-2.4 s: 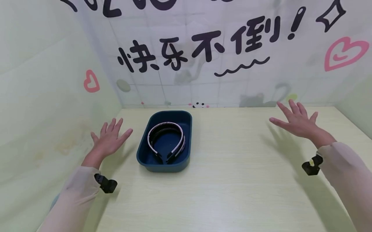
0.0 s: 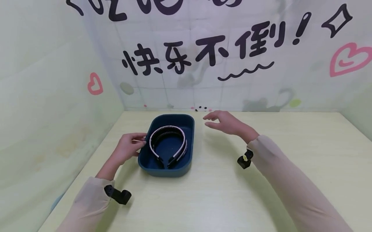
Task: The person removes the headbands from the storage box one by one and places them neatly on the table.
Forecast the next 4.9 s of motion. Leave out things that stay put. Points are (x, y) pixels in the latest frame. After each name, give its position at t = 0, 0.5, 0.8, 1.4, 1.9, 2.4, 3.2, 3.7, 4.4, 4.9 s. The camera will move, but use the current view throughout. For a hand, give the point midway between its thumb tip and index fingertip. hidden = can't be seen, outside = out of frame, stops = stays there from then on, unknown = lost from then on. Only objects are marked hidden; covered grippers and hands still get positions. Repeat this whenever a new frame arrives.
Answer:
white toothed headband: (168, 144) (168, 144) (168, 144) (168, 144) (168, 144) (168, 144) (167, 142) (168, 142) (169, 141) (176, 137)
right hand: (198, 122) (184, 122) (176, 121) (165, 122) (162, 124) (160, 125) (162, 126) (162, 125) (164, 123) (171, 119)

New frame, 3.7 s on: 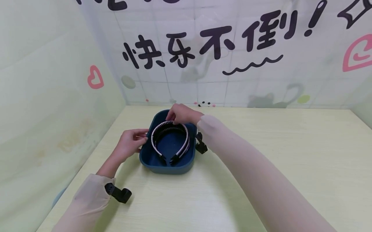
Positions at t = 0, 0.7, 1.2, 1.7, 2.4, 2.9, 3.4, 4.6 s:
white toothed headband: (170, 139) (171, 138) (179, 134) (187, 132) (203, 131) (211, 132) (216, 131) (222, 135)
right hand: (164, 121) (166, 119) (173, 116) (181, 114) (195, 112) (202, 113) (209, 113) (215, 121)

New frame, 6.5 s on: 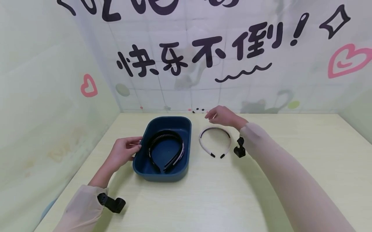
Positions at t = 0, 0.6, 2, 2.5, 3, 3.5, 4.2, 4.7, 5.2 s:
right hand: (202, 119) (193, 121) (170, 125) (163, 126) (161, 127) (159, 128) (160, 131) stops

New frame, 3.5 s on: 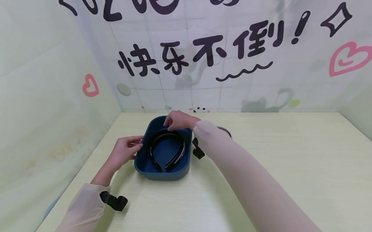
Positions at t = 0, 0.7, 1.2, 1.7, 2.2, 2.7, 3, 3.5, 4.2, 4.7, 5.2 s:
thin black headband: (167, 149) (167, 149) (167, 148) (168, 147) (169, 146) (170, 144) (172, 142) (180, 141) (193, 138) (204, 137) (216, 138)
right hand: (160, 127) (161, 130) (163, 130) (164, 129) (165, 126) (165, 124) (168, 122) (175, 122) (187, 119) (198, 118) (211, 120)

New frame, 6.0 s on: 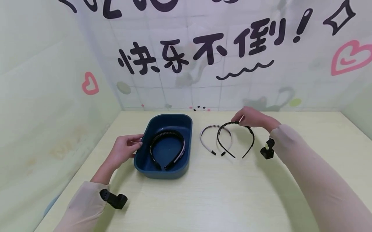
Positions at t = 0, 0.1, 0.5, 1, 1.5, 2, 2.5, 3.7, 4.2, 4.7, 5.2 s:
thin black headband: (236, 139) (238, 140) (244, 140) (252, 141) stops
right hand: (229, 122) (231, 123) (238, 124) (245, 125) (246, 127) (245, 128) (244, 128) (226, 123) (214, 125) (202, 126) (192, 126)

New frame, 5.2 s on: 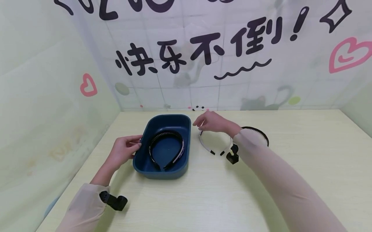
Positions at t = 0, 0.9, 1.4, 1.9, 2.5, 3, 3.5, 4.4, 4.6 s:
right hand: (190, 127) (178, 124) (173, 124) (168, 125) (164, 126) (160, 128) (159, 130) (161, 128) (161, 127)

